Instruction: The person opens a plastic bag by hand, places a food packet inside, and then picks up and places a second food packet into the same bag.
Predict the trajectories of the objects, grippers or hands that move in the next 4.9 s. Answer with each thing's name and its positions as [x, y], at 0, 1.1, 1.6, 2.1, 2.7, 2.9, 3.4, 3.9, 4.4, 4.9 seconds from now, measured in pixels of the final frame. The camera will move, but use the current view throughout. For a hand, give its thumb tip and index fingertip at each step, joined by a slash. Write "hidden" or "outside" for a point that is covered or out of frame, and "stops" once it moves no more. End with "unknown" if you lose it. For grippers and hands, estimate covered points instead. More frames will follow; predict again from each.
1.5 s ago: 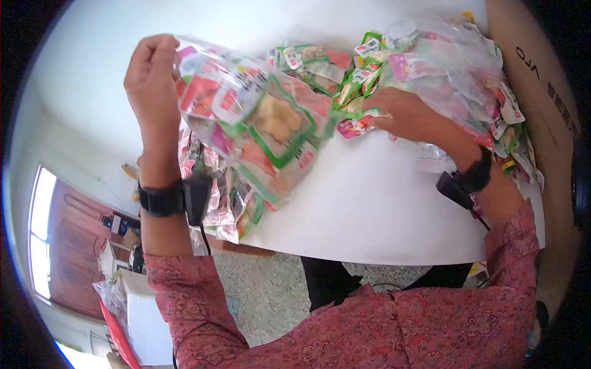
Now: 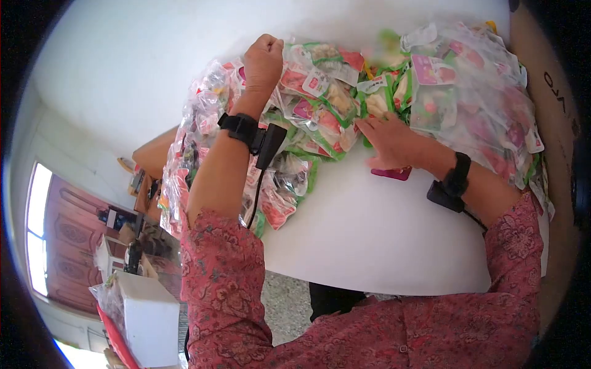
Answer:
clear bag filled with snack packets: [316, 103] [307, 88] [308, 91] [317, 94] stops
clear zip bag with red seal line: [480, 106] [480, 106] [480, 106] [486, 117] [486, 110] [478, 109] [484, 106] [485, 106] [448, 149] [415, 189]
small magenta snack packet: [392, 172] [392, 172] [375, 166] [379, 163] stops
green-edged snack packet: [390, 48] [379, 54] stops
left hand: [280, 41]/[277, 46] [333, 123]/[340, 96] [333, 141]/[341, 114] [405, 216]/[402, 206] [390, 159]/[398, 168] [397, 171]/[401, 177] [398, 174]/[401, 179] [396, 171]/[400, 178] [421, 212]/[429, 193] [426, 243]/[424, 219]
right hand: [372, 153]/[364, 121] [356, 135]/[354, 105] [397, 215]/[381, 188] [474, 190]/[466, 162] [479, 172]/[471, 147] [462, 169]/[452, 155] [464, 164]/[448, 152] [474, 165]/[471, 158] [453, 201]/[444, 176] [432, 225]/[423, 202]

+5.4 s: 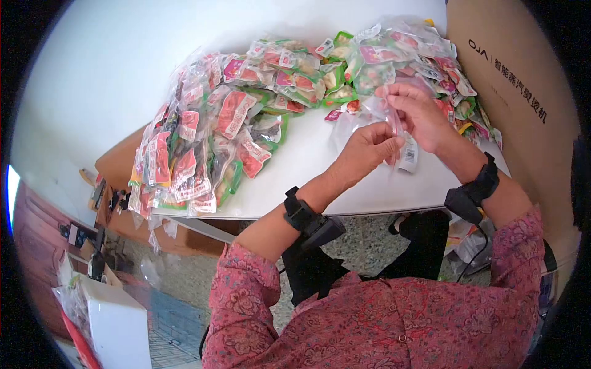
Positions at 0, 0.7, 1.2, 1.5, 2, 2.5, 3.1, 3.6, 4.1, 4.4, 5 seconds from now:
clear zip bag with red seal line: [368, 125] [393, 144] [367, 150] [368, 150] [364, 155] [351, 162] [356, 174] [360, 176] [358, 177] [361, 174] [370, 182]
left hand: [402, 139]/[401, 142] [388, 117]/[382, 83] [359, 109]/[357, 96] [351, 111]/[352, 99] [348, 119]/[349, 107] [363, 137]/[364, 129] [365, 142]/[369, 141] [367, 144]/[367, 126] [367, 141]/[362, 137] [363, 142]/[359, 149] [354, 156]/[378, 140]
right hand: [392, 97]/[380, 93] [390, 117]/[376, 110] [392, 138]/[387, 132] [394, 138]/[389, 139] [383, 149]/[383, 153] [376, 144]/[373, 150] [369, 157]/[362, 153] [375, 158]/[371, 160] [371, 155]/[374, 162] [379, 146]/[379, 155] [380, 151]/[378, 158]

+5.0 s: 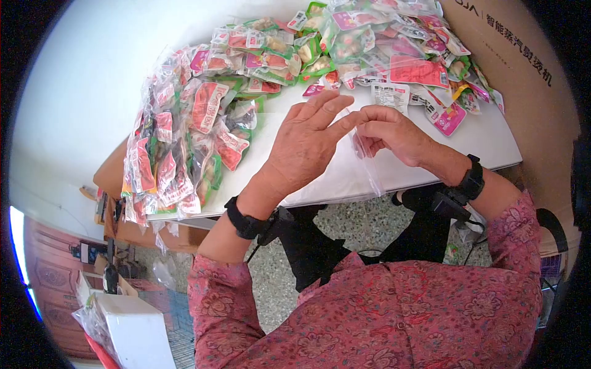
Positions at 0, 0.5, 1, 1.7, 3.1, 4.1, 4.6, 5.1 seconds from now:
clear zip bag with red seal line: [346, 168] [358, 166] [350, 129] [379, 122] [378, 134] [387, 140] stops
white and magenta chicken snack packet: [390, 98] [389, 112] [379, 117] [371, 48] [382, 58] [386, 65] [386, 77] [388, 76]
left hand: [330, 135]/[356, 114] [331, 143]/[336, 139] [324, 61]/[322, 64] [360, 70]/[361, 60] [373, 88]/[373, 78] [380, 101]/[386, 102] [383, 94]/[388, 93] [385, 98]/[390, 98]
right hand: [362, 126]/[361, 133] [386, 95]/[386, 100] [394, 115]/[379, 107] [379, 44]/[369, 51] [391, 40]/[376, 45] [387, 47]/[371, 49] [382, 59]/[370, 60] [383, 56]/[371, 59]

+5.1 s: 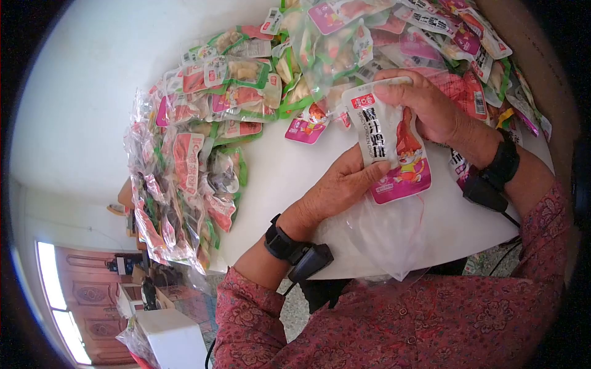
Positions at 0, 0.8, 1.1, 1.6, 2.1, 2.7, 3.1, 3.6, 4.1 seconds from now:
white and magenta chicken snack packet: [390, 141] [390, 142] [396, 152] [403, 160] [404, 162] [408, 168] [403, 158] [402, 147] [383, 118]
left hand: [388, 163]/[398, 151] [382, 178]/[400, 154] [391, 163]/[398, 155] [370, 150]/[374, 176] [373, 150]/[385, 167] [351, 144]/[378, 140] [354, 137]/[374, 133] [340, 125]/[360, 130] [395, 163]/[398, 152]
right hand: [383, 89]/[367, 88] [381, 90]/[370, 91] [383, 103]/[371, 103] [380, 114]/[370, 110] [378, 107]/[378, 116] [376, 108]/[370, 116] [379, 97]/[368, 112] [375, 93]/[370, 108] [386, 70]/[373, 75]

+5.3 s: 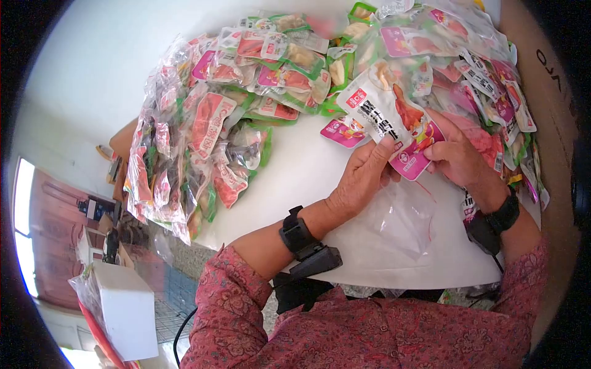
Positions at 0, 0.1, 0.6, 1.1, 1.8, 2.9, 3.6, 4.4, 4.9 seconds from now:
white and magenta chicken snack packet: [392, 120] [391, 120] [388, 126] [388, 124] [407, 145] [415, 138] [392, 103] [412, 127] [415, 136]
left hand: [387, 141]/[403, 155] [386, 140]/[403, 152] [365, 123]/[387, 130] [378, 127]/[385, 121] [405, 149]/[412, 128] [391, 144]/[390, 112] [371, 131]/[375, 121] [390, 133]/[399, 132] [406, 160]/[413, 155]
right hand: [429, 149]/[411, 110] [429, 150]/[412, 112] [428, 155]/[408, 118] [427, 145]/[412, 114] [439, 111]/[421, 109] [438, 120]/[420, 114] [435, 116]/[413, 102] [444, 114]/[433, 103] [442, 118]/[430, 102]

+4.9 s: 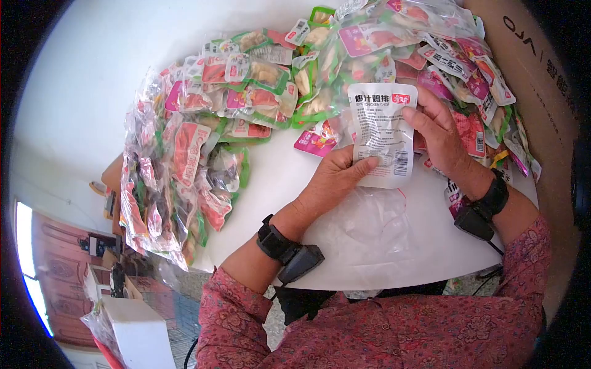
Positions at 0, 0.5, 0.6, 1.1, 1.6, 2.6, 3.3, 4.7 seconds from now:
clear zip bag with red seal line: [368, 226] [367, 228] [367, 228] [364, 229] [383, 208] [379, 235] [396, 243] [397, 237]
white and magenta chicken snack packet: [382, 135] [381, 136] [381, 136] [382, 136] [391, 108] [385, 237] [383, 250] [382, 247]
white snack packet with black lettering: hidden hidden hidden hidden [426, 143] hidden [382, 139] [369, 132]
left hand: [377, 161]/[385, 153] [376, 163]/[384, 154] [375, 163]/[385, 154] [374, 163]/[382, 153] [366, 162]/[368, 152] [344, 133]/[344, 132] [374, 180]/[374, 180] [367, 171]/[369, 165]
right hand: [407, 111]/[393, 96] [407, 111]/[394, 99] [407, 111]/[394, 98] [407, 107]/[393, 97] [421, 77]/[414, 63] [385, 186]/[368, 173] [396, 126]/[391, 121] [401, 127]/[401, 107]

